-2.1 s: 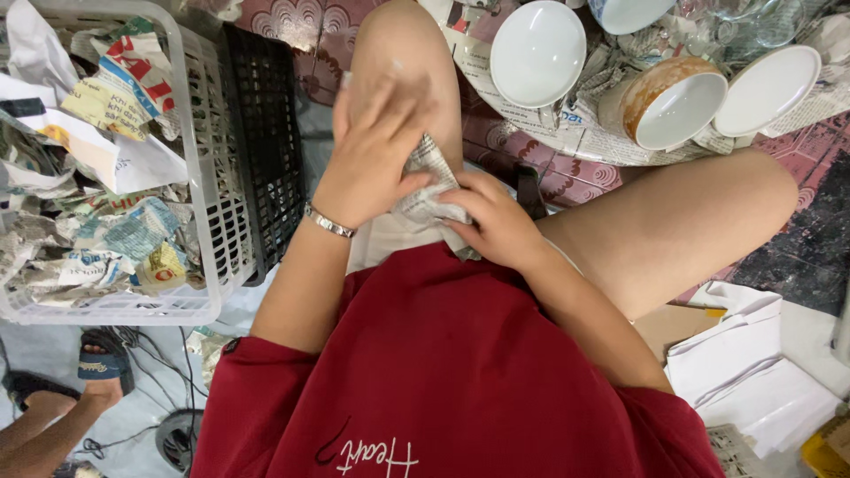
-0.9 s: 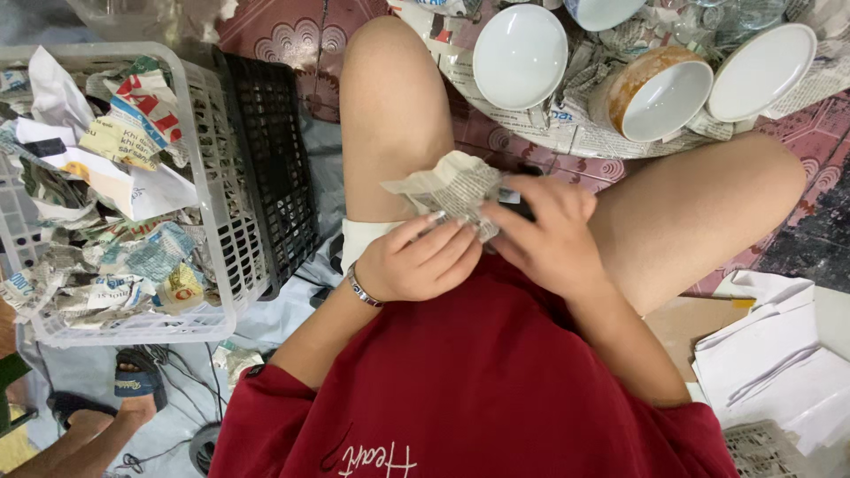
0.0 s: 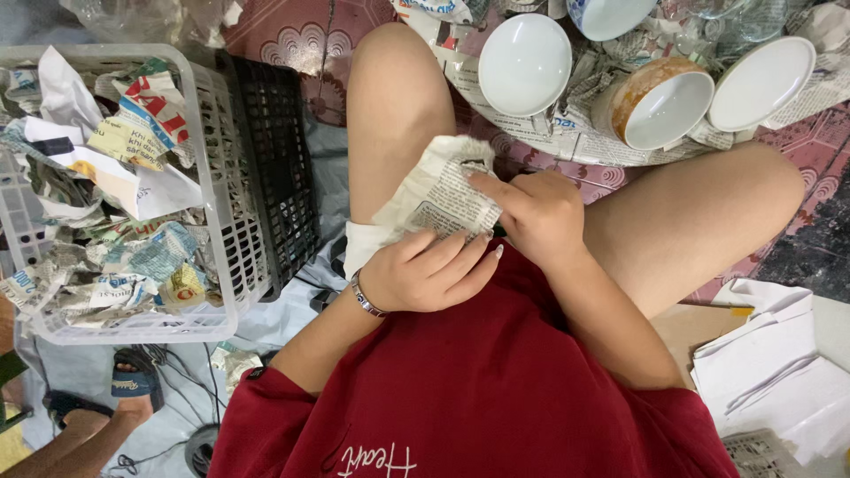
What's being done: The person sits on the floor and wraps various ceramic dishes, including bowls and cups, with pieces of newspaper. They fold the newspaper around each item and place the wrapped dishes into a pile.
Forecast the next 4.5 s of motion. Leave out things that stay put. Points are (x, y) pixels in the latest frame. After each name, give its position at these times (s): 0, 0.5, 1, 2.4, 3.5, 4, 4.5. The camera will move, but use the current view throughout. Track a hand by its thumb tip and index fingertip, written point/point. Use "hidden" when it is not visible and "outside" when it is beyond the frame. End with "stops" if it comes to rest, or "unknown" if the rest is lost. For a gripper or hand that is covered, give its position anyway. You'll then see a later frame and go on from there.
small newspaper piece: (441, 197) (413, 181) (421, 191) (407, 157) (412, 147) (430, 201) (434, 217)
left hand: (474, 263)/(492, 251) (461, 257)/(480, 243) (424, 169)/(406, 158) (393, 192)/(385, 161) (406, 194)/(403, 155) (416, 222)/(415, 175) (403, 232)/(421, 221)
right hand: (501, 196)/(477, 178) (464, 205)/(428, 192) (454, 199)/(425, 197) (431, 157)/(429, 160) (438, 165)/(436, 163) (464, 192)/(460, 194) (468, 216)/(438, 204)

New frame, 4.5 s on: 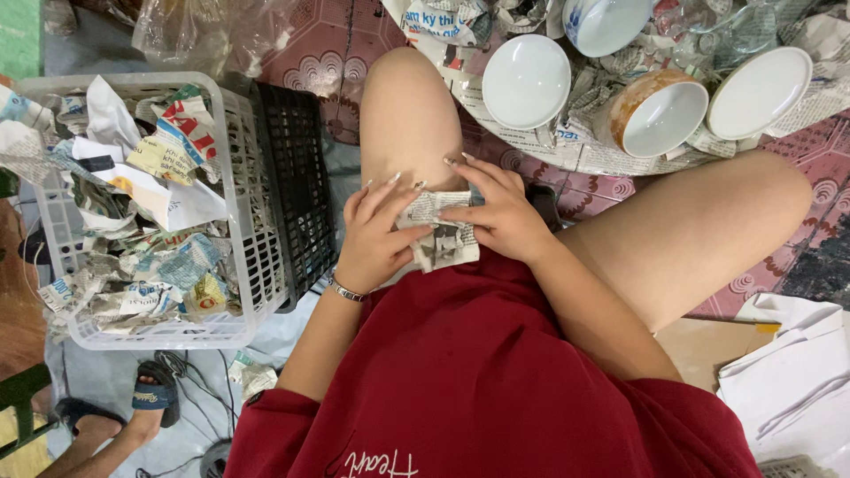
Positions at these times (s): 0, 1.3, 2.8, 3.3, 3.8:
small newspaper piece: (440, 228) (541, 201) hidden hidden hidden
orange-brown mottled ceramic bowl: (657, 114) (657, 114) (681, 145) (672, 134) (671, 134)
left hand: (409, 243)/(426, 233) (514, 214)/(504, 214) (605, 128)/(610, 109) (510, 201)/(515, 181) (485, 203)/(480, 192)
right hand: (472, 227)/(443, 216) (603, 210)/(633, 185) (628, 162)/(681, 153) (623, 165)/(672, 140) (659, 174)/(710, 162)

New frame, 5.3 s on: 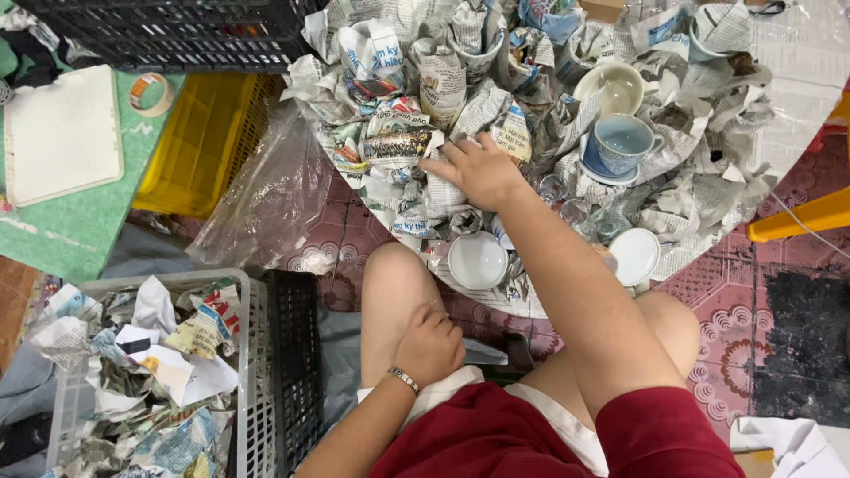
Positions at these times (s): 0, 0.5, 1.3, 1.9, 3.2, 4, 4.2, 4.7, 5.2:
torn newspaper sheet with blue headline: (448, 189) (449, 194) (454, 200) (464, 176) (547, 89) (449, 339) (438, 343) (441, 347) (462, 321)
left hand: (462, 341)/(452, 339) (462, 343)/(454, 340) (462, 341)/(455, 340) (439, 316)/(440, 309) (424, 298)/(427, 292) (454, 349)/(460, 325) (429, 335)/(467, 338) (460, 362)/(470, 350) (488, 394)/(467, 342)
right hand: (459, 171)/(420, 161) (464, 180)/(439, 180) (491, 193)/(457, 182) (503, 169)/(474, 160) (559, 117)/(555, 105) (480, 383)/(475, 337) (485, 361)/(497, 309) (468, 368)/(464, 337) (487, 335)/(496, 322)

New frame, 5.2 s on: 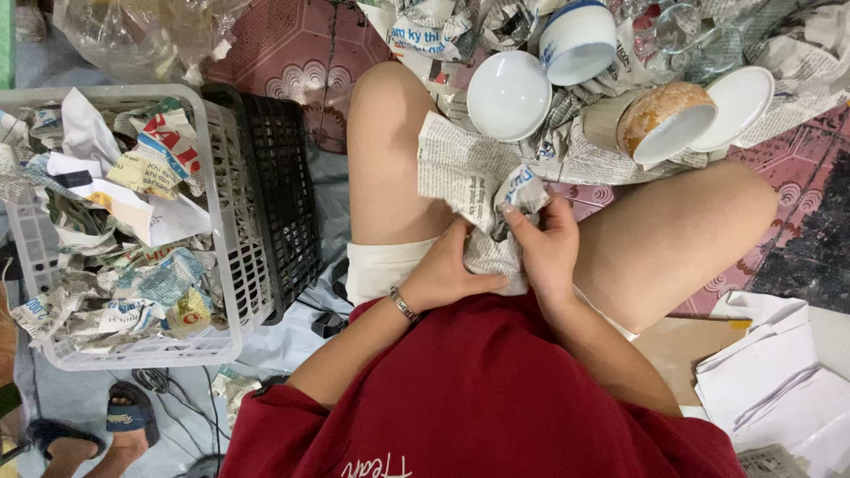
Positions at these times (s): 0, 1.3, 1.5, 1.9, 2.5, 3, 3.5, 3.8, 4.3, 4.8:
torn newspaper sheet with blue headline: (481, 193) (420, 221) (399, 169) (428, 150) (339, 202) (342, 202) (426, 170) (422, 215) (427, 215) (434, 203)
small clear glass: hidden (497, 230) (549, 227) (827, 205) (809, 19) (756, 28) hidden hidden hidden hidden
left hand: (498, 275)/(482, 216) (361, 257)/(372, 234) (353, 217)/(365, 208) (388, 198)/(399, 181) (411, 206)/(422, 198) (415, 200)/(424, 189) (427, 219)/(431, 200) (382, 221)/(389, 197) (421, 266)/(417, 254) (402, 242)/(412, 202)
right hand: (507, 211)/(520, 198) (481, 254)/(477, 215) (542, 291)/(548, 232) (836, 198)/outside (796, 37)/outside (793, 42)/outside (470, 225)/(422, 214) (478, 241)/(450, 198) (492, 222)/(484, 211) (507, 211)/(498, 203)

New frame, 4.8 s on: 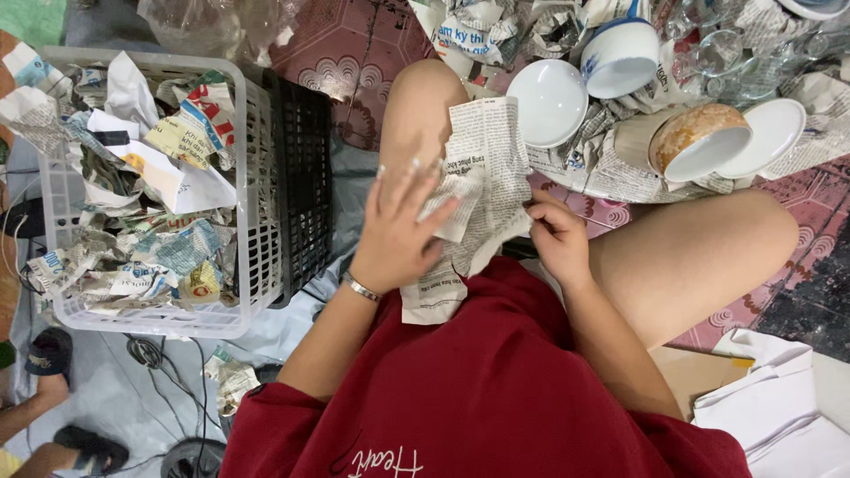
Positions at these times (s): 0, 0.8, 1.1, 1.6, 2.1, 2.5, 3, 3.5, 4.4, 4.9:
torn newspaper sheet with blue headline: (467, 206) (460, 192) (455, 191) (449, 208) (434, 210) (436, 213) (438, 214) (435, 214) (429, 213) (441, 215)
left hand: (435, 240)/(452, 202) (450, 234)/(454, 180) (470, 233)/(469, 184) (474, 261)/(457, 191) (462, 237)/(450, 193) (458, 246)/(453, 198) (479, 299)/(494, 280) (409, 357)/(456, 342) (441, 182)/(440, 138) (449, 188)/(442, 137)
right hand: (534, 222)/(527, 214) (535, 221)/(534, 223) (525, 219)/(525, 228) (496, 195)/(503, 147) (442, 206)/(448, 149) (428, 187)/(431, 133) (421, 178)/(420, 129) (427, 179)/(411, 159) (466, 307)/(452, 290) (501, 260)/(466, 252)

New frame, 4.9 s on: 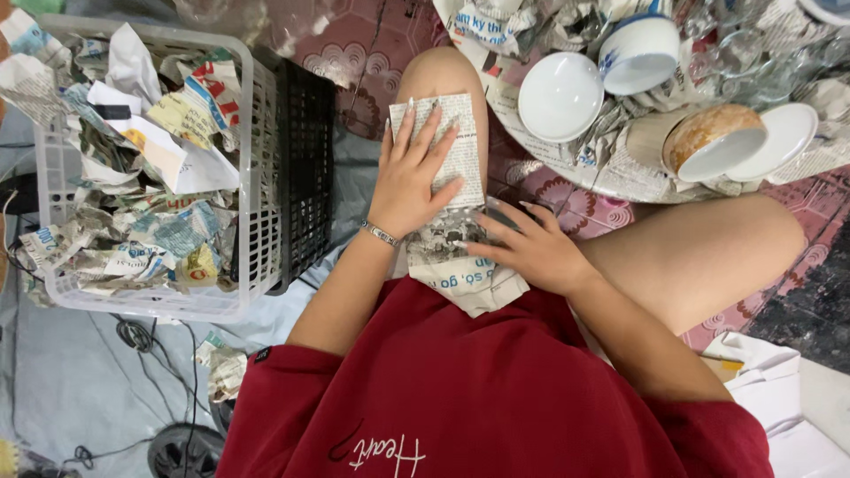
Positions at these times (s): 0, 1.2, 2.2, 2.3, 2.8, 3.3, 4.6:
torn newspaper sheet with blue headline: (449, 208) (446, 206) (452, 226) (446, 219) (460, 238) (450, 226) (457, 210)
left hand: (459, 181)/(454, 129) (418, 166)/(433, 154) (433, 178)/(417, 125) (439, 174)/(404, 118) (442, 195)/(446, 149) (453, 213)/(447, 161) (469, 230)/(452, 179)
right hand: (508, 256)/(473, 247) (475, 172)/(474, 147) (503, 148)/(494, 135) (497, 156)/(490, 149) (526, 171)/(514, 157) (509, 164)/(501, 149) (463, 148)/(493, 115)

